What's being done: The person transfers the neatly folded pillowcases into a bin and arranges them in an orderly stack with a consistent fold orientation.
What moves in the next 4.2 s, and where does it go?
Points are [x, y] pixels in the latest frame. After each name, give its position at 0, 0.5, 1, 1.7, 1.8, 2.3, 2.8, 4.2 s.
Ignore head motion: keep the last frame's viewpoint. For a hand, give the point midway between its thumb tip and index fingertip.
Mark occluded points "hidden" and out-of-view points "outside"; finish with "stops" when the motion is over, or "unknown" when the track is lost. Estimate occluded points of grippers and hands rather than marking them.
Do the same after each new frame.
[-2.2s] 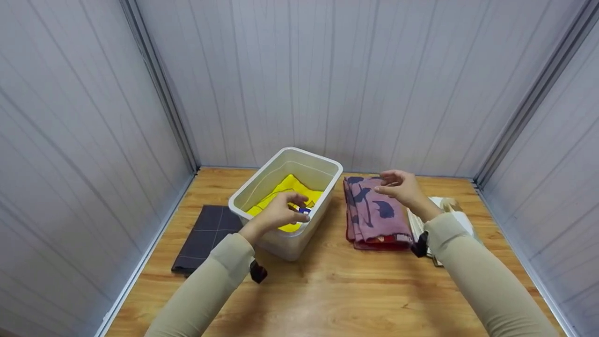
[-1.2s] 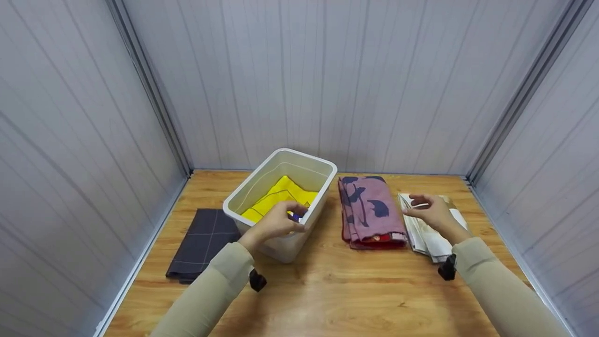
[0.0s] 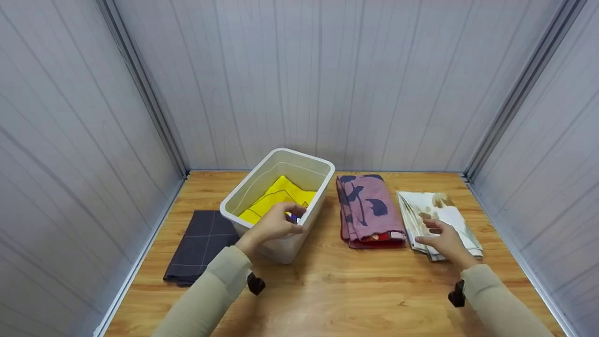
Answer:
white floral pillowcase: [437, 222] [437, 222] [437, 222] [438, 220] [439, 220] [438, 219] [438, 216] [435, 205]
right hand: [416, 228] [415, 236] [413, 240] [417, 239] [417, 237] [425, 236] [435, 229] [449, 199]

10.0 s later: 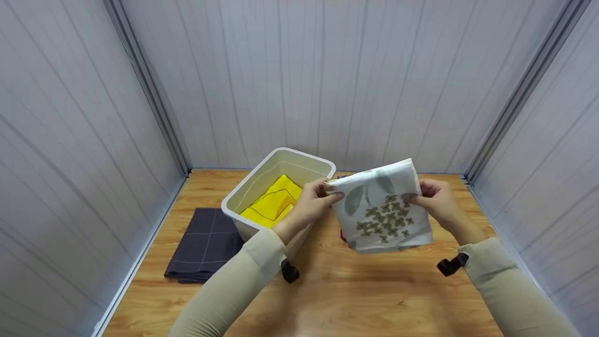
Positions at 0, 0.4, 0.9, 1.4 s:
white floral pillowcase: [380, 209] [366, 226] [365, 234] [376, 222]
left hand: [341, 191] [349, 192] [354, 198] [351, 204]
right hand: [400, 192] [393, 197] [378, 206] [386, 192]

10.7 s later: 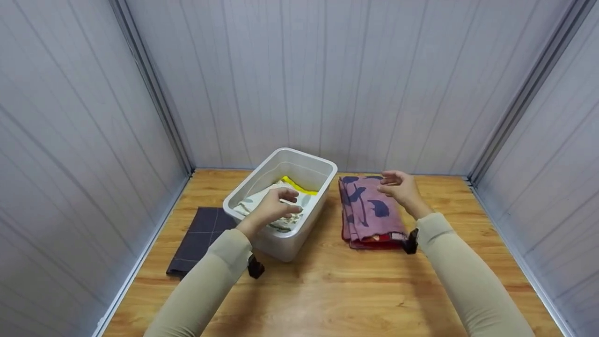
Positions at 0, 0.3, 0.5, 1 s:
right hand: [376, 179] [382, 186] [385, 191] [393, 205]

